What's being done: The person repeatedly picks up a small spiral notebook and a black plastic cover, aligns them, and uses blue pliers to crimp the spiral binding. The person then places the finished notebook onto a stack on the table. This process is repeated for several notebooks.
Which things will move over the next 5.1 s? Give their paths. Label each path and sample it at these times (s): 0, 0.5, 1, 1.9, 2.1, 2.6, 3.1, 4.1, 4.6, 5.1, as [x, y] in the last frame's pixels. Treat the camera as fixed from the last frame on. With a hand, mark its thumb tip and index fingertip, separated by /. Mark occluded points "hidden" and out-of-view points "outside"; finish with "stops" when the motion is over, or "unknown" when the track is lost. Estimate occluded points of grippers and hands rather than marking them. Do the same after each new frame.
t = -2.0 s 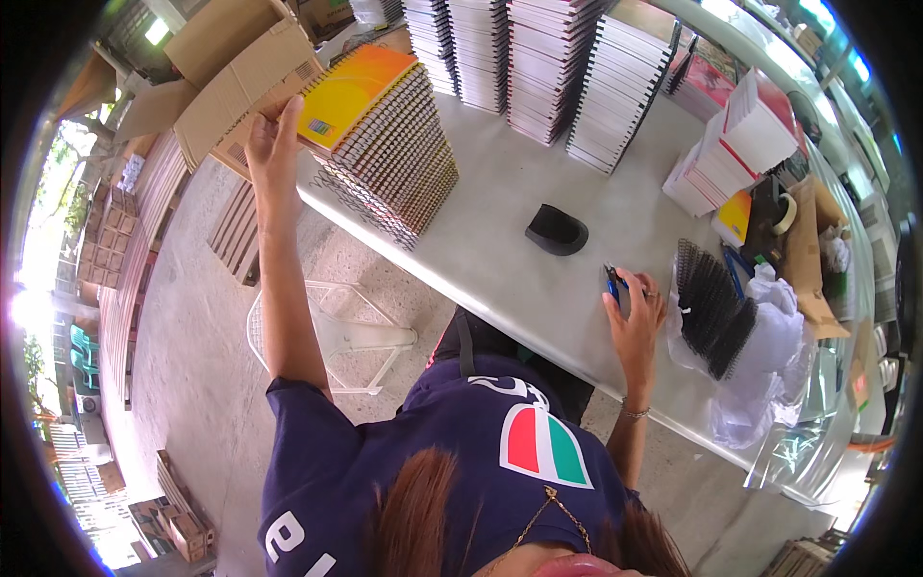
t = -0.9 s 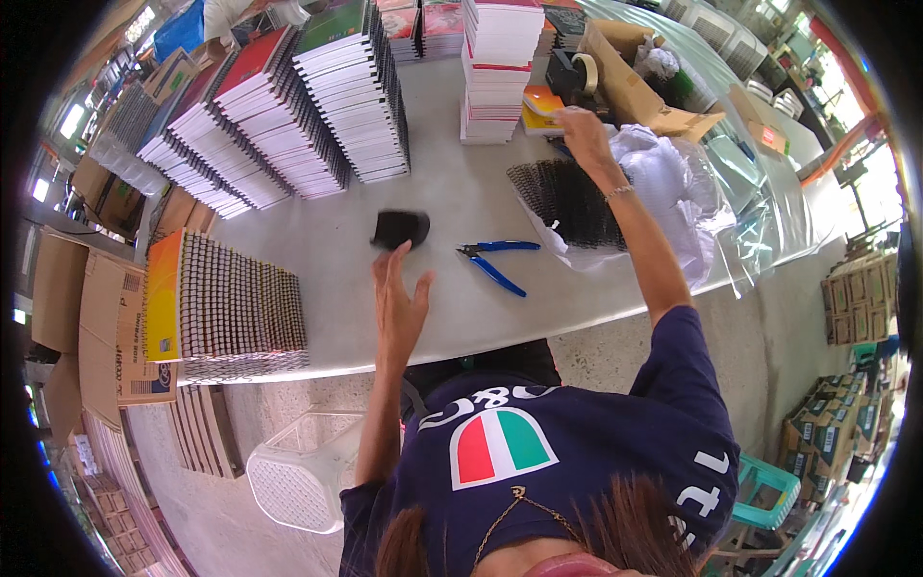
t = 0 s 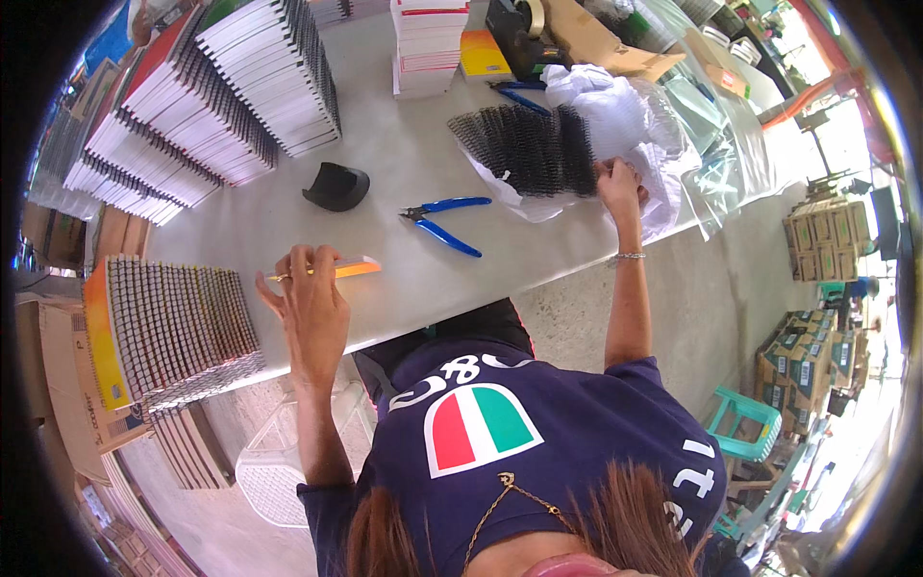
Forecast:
black plastic cover: [336, 186] [336, 186] [336, 186] [336, 186] [336, 186] [336, 186] [335, 176] [357, 250] [366, 252] [325, 262]
yellow-orange notebook: [332, 270] [326, 279] [325, 279] [323, 268] [322, 272] [319, 281] [300, 294] [307, 285] [314, 286] [315, 289]
black spiral coil: hidden [589, 118] [528, 157] [390, 239] [388, 235] [382, 244] [394, 270] [397, 269] [394, 276] [366, 278]
left hand: [326, 273]/[331, 261] [383, 261]/[345, 261] [382, 257]/[347, 259] [379, 255]/[348, 248] [368, 256]/[341, 241] [363, 262]/[307, 254] [353, 289]/[294, 276] [355, 280]/[293, 263] [352, 283]/[290, 258] [347, 291]/[273, 247]
right hand: [595, 163]/[605, 165] [617, 128]/[621, 123] [569, 137]/[556, 122] [386, 245]/[384, 236] [381, 244]/[384, 231] [369, 257]/[366, 244] [338, 200]/[320, 172] [359, 260]/[340, 236] [379, 271]/[357, 243] [359, 297]/[324, 254]

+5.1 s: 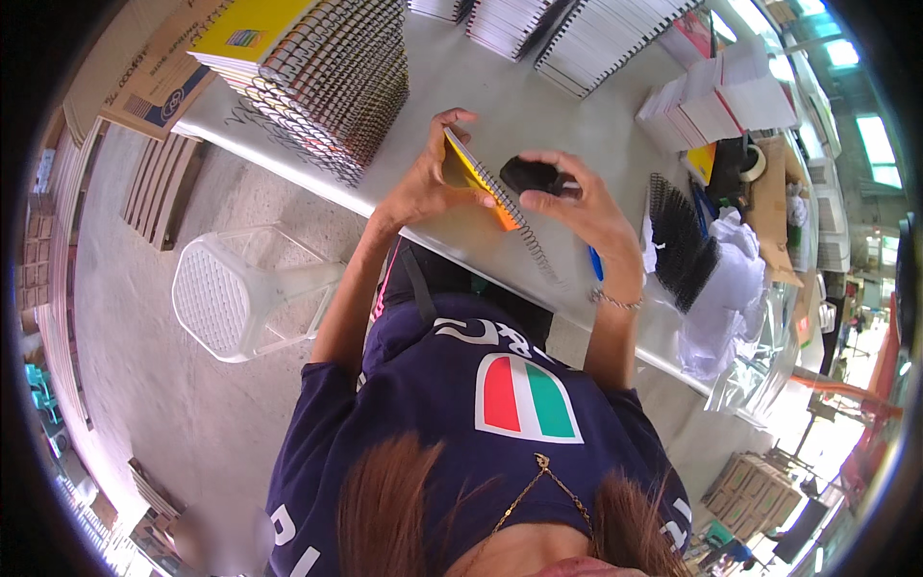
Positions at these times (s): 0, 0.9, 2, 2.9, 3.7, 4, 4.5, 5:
black plastic cover: [531, 177] [514, 189] [585, 183] stops
blue pliers: [594, 261] [594, 261] [594, 261] [504, 223] [525, 252] [617, 234] [611, 227] [611, 229]
yellow-orange notebook: [480, 182] [473, 183] [527, 179] [529, 190] [528, 192] [443, 101] outside [283, 11]
black spiral coil: [516, 216] [507, 227] [529, 163] [527, 175] [530, 174] [434, 51] outside [310, 16]
left hand: [494, 209]/[468, 115] [493, 224]/[482, 131] [507, 170]/[494, 145] [480, 183]/[491, 165] [480, 194]/[491, 170] [336, 122]/[328, 69] unknown
right hand: [532, 230]/[525, 169] [515, 204]/[517, 177] [597, 195]/[618, 174] [485, 244]/[515, 199] [537, 236]/[504, 231] [604, 234]/[619, 212] [593, 230]/[615, 205] [592, 229]/[614, 206]

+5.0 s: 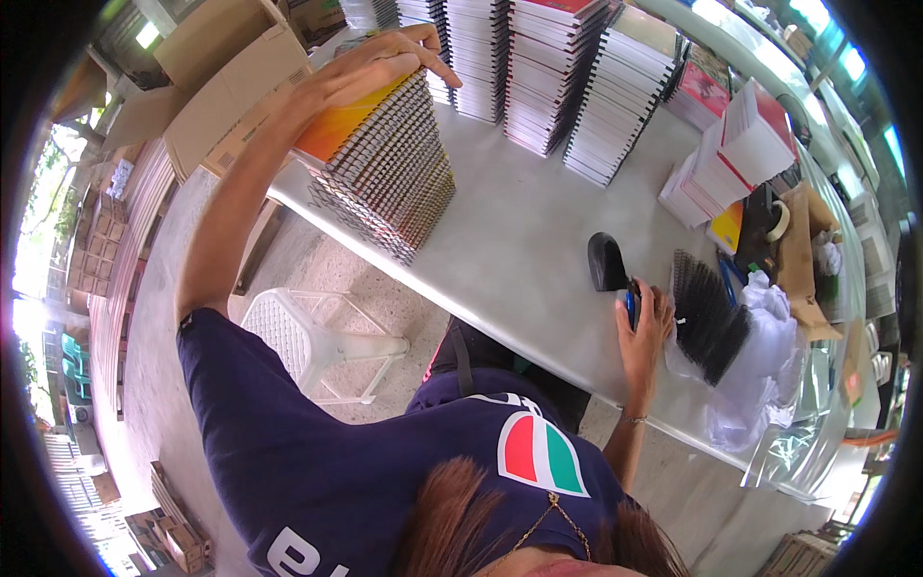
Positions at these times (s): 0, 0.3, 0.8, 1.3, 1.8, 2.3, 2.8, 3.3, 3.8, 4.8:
yellow-orange notebook: [727, 225] [727, 225] [727, 220] [730, 237] [591, 259] [530, 266] [534, 261] stops
black spiral coil: hidden hidden hidden hidden hidden [739, 354] [731, 327] [600, 297] [601, 302] [596, 312]
left hand: [434, 65]/[438, 79] [431, 72]/[434, 86] [472, 279]/[534, 249] [604, 294]/[622, 283] [580, 258]/[585, 229] [525, 271]/[529, 257] [561, 292]/[545, 262] [562, 290]/[553, 263] [559, 291]/[551, 266] [544, 272]/[528, 233]
right hand: [621, 305]/[640, 281] [619, 304]/[639, 282] [718, 238]/[722, 225] [746, 247]/[746, 241] [676, 340]/[691, 320] [731, 371]/[728, 382] [754, 348]/[756, 339] [585, 293]/[596, 284] [576, 295]/[582, 284] [630, 315]/[660, 288]

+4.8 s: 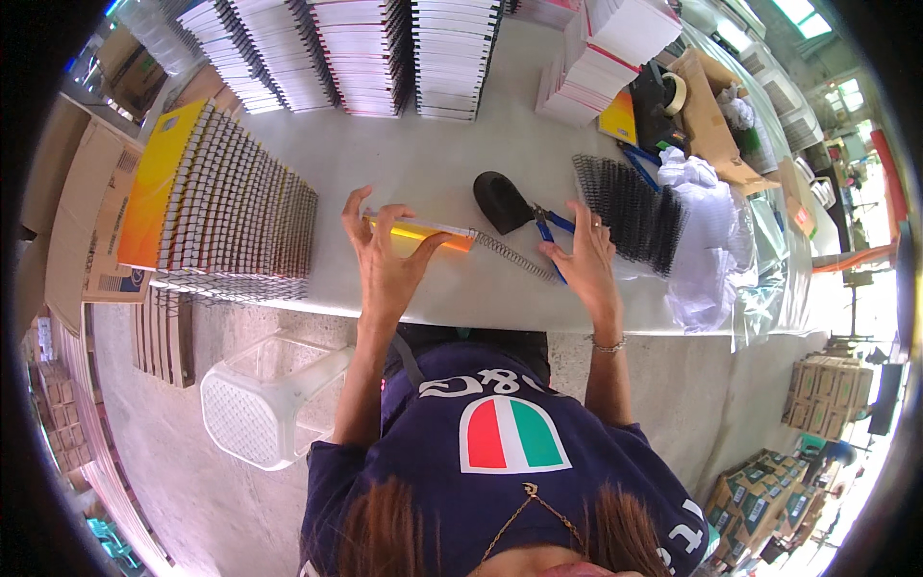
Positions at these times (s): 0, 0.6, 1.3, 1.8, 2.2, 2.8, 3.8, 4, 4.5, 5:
black plastic cover: [502, 202] [480, 207] [469, 234] [476, 245] [477, 256] [459, 252] [455, 218] [457, 229] [462, 183] [460, 179]
yellow-orange notebook: [421, 232] [393, 225] [406, 239] [408, 235] [402, 236] [407, 243] [435, 244] [438, 252] [444, 239] [447, 230]
black spiral coil: [511, 255] [494, 264] [493, 277] [477, 277] [484, 278] [478, 280] [458, 258] [459, 262] [451, 227] [453, 209]
left hand: [440, 237]/[406, 207] [419, 240]/[377, 209] [433, 255]/[389, 213] [431, 251]/[384, 204] [434, 260]/[379, 194] [439, 267]/[395, 198] [413, 231]/[412, 211] [415, 236]/[415, 205] [412, 230]/[410, 202] [414, 230]/[413, 214]
right hand: [548, 240]/[569, 201] [495, 246]/[486, 201] [482, 264]/[477, 240] [495, 271]/[483, 249] [493, 278]/[475, 249] [492, 289]/[461, 259] [472, 248]/[463, 230] [472, 272]/[457, 243] [470, 209]/[483, 163] [541, 248]/[571, 209]

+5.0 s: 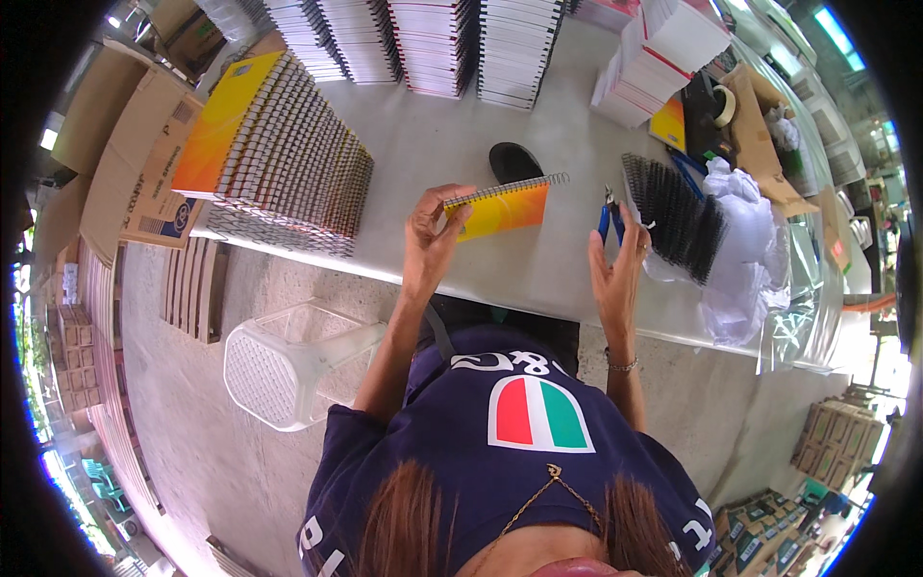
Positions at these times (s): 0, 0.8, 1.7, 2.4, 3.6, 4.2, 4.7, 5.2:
blue pliers: [610, 219] [478, 251] [588, 216] [587, 214] [610, 216] stops
yellow-orange notebook: [498, 211] [501, 204] [192, 107] [218, 121] [220, 113] stops
yellow-orange notebook: [668, 123] [668, 123] [668, 123] [668, 123] [694, 144] [513, 209] [488, 217] [487, 216]
black spiral coil: [506, 189] [501, 188] [164, 89] [198, 100] hidden hidden hidden hidden
black spiral coil: hidden hidden hidden hidden hidden hidden [731, 242] [711, 228]
left hand: [467, 204]/[467, 190] [450, 220]/[464, 192] [132, 138]/[133, 132] [167, 156]/[174, 158] [546, 185]/[544, 168] [484, 208]/[494, 186] [519, 239]/[499, 208] [527, 234]/[505, 211]
right hand: [585, 239]/[618, 205] [473, 277]/[483, 230] [579, 221]/[592, 196] [582, 222]/[593, 198] [727, 162]/[726, 149] [705, 257]/[715, 270] [724, 258]/[726, 266] [728, 232]/[743, 219]

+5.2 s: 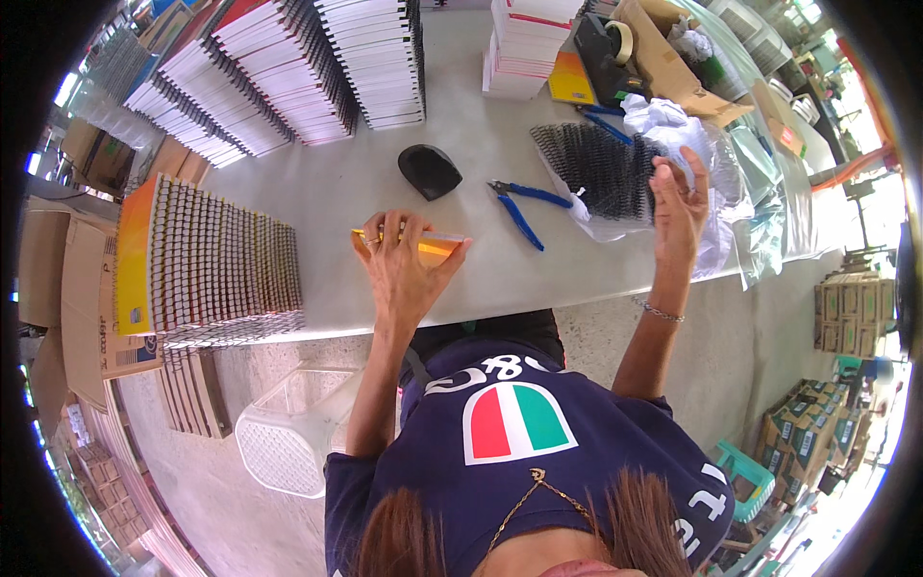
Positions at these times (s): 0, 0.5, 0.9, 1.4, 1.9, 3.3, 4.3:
black plastic cover: [428, 172] [428, 172] [428, 172] [428, 172] [432, 169] [452, 227] [426, 239]
yellow-orange notebook: [412, 244] [416, 242] [414, 240] [412, 234] [403, 244] [395, 242] [392, 245]
black spiral coil: [643, 170] [503, 230] [502, 234] [511, 219] [493, 241] [481, 264] [469, 266]
left hand: [459, 245]/[429, 232] [460, 244]/[437, 228] [455, 239]/[434, 221] [425, 227]/[388, 199] [420, 247]/[374, 218] [430, 253]/[368, 205] [440, 264]/[377, 206]
right hand: [662, 169]/[674, 148] [480, 237]/[474, 221] [479, 236]/[474, 227] [467, 218]/[468, 214] [444, 186]/[429, 170] [482, 256]/[478, 240] [463, 274]/[459, 253]

